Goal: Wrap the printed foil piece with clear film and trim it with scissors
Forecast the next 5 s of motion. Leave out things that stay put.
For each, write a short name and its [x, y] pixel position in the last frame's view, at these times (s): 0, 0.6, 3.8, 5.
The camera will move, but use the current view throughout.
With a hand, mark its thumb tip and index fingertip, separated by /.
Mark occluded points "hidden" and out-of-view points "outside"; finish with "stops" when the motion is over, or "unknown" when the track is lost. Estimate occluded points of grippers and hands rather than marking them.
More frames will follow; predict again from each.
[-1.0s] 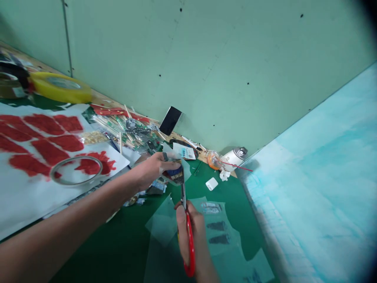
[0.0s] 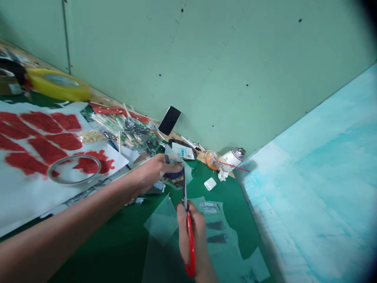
red and yellow handled scissors: [188, 215] [188, 215] [264, 239] hidden
printed foil piece with clear film: [175, 175] [177, 177] [221, 230] hidden
left hand: [186, 169]/[183, 173] [190, 172]/[186, 174] [237, 258]/[231, 253] unknown
right hand: [178, 204]/[175, 214] [182, 204]/[174, 212] [250, 231]/[242, 207] unknown

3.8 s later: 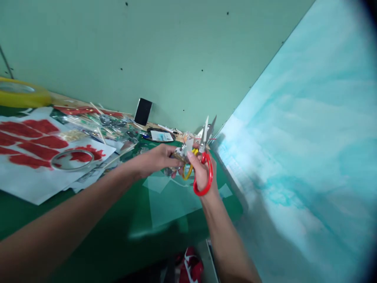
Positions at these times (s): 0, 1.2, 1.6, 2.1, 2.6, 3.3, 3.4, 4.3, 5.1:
red and yellow handled scissors: [200, 156] outside outside outside outside outside outside outside outside
printed foil piece with clear film: [180, 157] [182, 234] [185, 252] [179, 252] [177, 240] [174, 239] [174, 240] [173, 239] [172, 236]
left hand: [187, 164]/[186, 165] [199, 244]/[189, 262] [204, 266]/outside [197, 262]/outside [195, 251]/[185, 266] [196, 252]/[188, 262] [196, 255]/[187, 262] [189, 245]/[179, 267] [187, 244]/[178, 260]
right hand: [191, 152]/[192, 147] outside/[186, 255] unknown

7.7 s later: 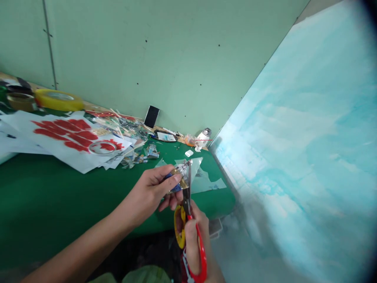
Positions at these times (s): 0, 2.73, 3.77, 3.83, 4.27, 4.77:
printed foil piece with clear film: [178, 178] [177, 197] [171, 196] [171, 196] [169, 196] [168, 197]
left hand: [185, 176]/[178, 188] [186, 180]/[181, 194] [182, 178]/[173, 193] stops
right hand: [191, 219]/[172, 210] [190, 230]/[179, 206] [190, 224]/[178, 217] [189, 224]/[178, 216] [188, 225]/[178, 217] [190, 226]/[178, 220]

